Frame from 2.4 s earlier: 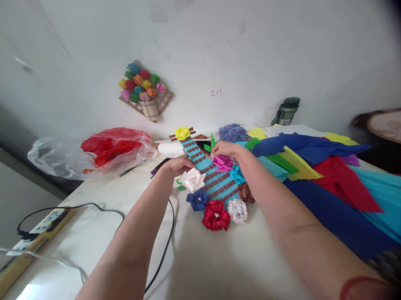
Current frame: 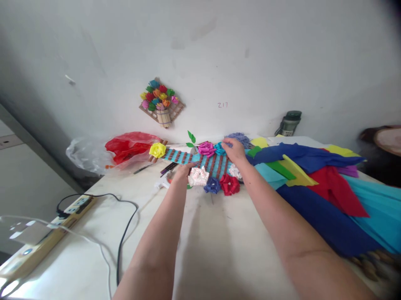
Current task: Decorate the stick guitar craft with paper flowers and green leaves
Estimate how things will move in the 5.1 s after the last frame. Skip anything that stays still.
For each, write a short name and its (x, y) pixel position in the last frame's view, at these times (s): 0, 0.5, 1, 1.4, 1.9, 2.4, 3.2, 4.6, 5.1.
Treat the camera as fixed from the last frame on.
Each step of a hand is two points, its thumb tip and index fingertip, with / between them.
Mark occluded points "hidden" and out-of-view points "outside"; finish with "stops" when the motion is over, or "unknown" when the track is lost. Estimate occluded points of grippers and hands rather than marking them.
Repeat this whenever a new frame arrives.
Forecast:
striped stick guitar craft with flowers: (204, 163) (213, 173) (213, 177) stops
left hand: (198, 161)/(193, 160) (206, 173)/(203, 170) (206, 178)/(201, 177) (206, 177)/(202, 176) (206, 176)/(199, 180) (207, 177)/(201, 177) (208, 176)/(203, 170) (204, 178)/(202, 171) (209, 175)/(206, 172)
right hand: (223, 144)/(221, 142) (234, 150)/(230, 143) (208, 158)/(208, 158) (207, 161)/(207, 161) (209, 162)/(208, 162) stops

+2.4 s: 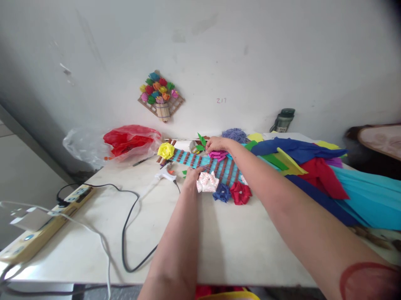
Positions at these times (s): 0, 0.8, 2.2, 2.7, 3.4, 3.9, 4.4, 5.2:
left hand: (207, 167)/(201, 167) (208, 165)/(203, 161) (204, 168)/(202, 162) (209, 165)/(205, 163) (207, 165)/(203, 161) (207, 165)/(202, 161) (208, 165)/(203, 158) (208, 165)/(202, 157)

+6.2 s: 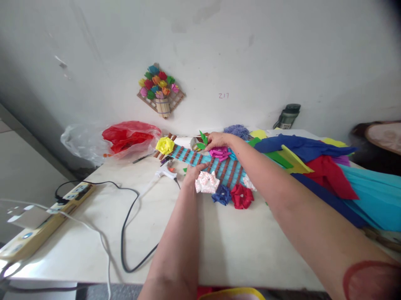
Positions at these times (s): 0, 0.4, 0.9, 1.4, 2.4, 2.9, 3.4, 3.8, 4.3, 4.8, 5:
right hand: (205, 153)/(207, 151) (205, 153)/(206, 151) (207, 153)/(208, 151) (207, 152)/(207, 151) (208, 151)/(208, 149) (204, 150)/(208, 147) (208, 151)/(207, 149) (208, 151)/(208, 149) (209, 153)/(212, 148) (210, 148)/(209, 147) (212, 143)/(207, 143)

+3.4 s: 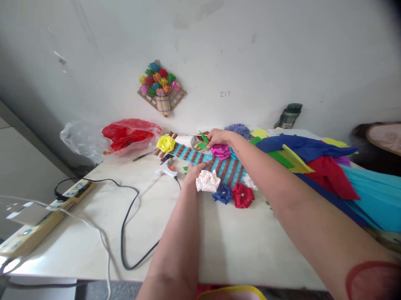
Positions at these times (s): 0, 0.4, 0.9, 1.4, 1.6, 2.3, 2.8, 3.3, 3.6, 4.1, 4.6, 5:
striped stick guitar craft with flowers: (214, 164) (214, 164) (215, 164) (215, 164) (214, 163) (213, 163) (207, 161) (205, 160) (208, 161) (199, 158) (177, 155) (166, 159)
left hand: (211, 161)/(205, 154) (211, 161)/(206, 155) (212, 162)/(207, 153) (211, 161)/(204, 154) (211, 161)/(205, 154) (211, 161)/(203, 152) (204, 159)/(197, 155) (202, 159)/(194, 154) (205, 159)/(197, 153) (198, 156)/(191, 153) (177, 153)/(169, 154) (167, 159)/(159, 162)
right hand: (208, 149)/(208, 147) (209, 150)/(209, 147) (210, 151)/(212, 146) (211, 147)/(210, 146) (213, 142)/(208, 142) (208, 143)/(207, 141) (214, 137)/(206, 132) (206, 136)/(203, 133) (203, 139)/(199, 133) (207, 136)/(203, 130) (221, 149)/(221, 142) (209, 161)/(209, 159)

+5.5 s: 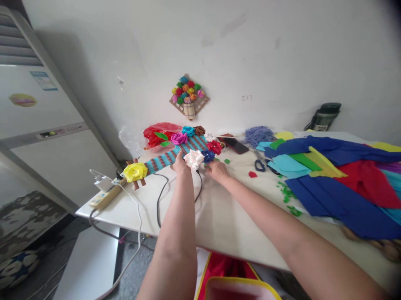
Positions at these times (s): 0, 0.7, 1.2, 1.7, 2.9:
striped stick guitar craft with flowers: (180, 152) (159, 150) (171, 151) (194, 151) (200, 155)
white hot glue gun: hidden (192, 164) (218, 156) hidden (215, 142)
left hand: (181, 151)/(174, 152) (161, 150)/(155, 152) (172, 151)/(168, 153) (195, 150)/(189, 150) (202, 152)/(192, 150)
right hand: (205, 166)/(205, 166) (193, 167)/(197, 163) (224, 162)/(223, 157) unknown

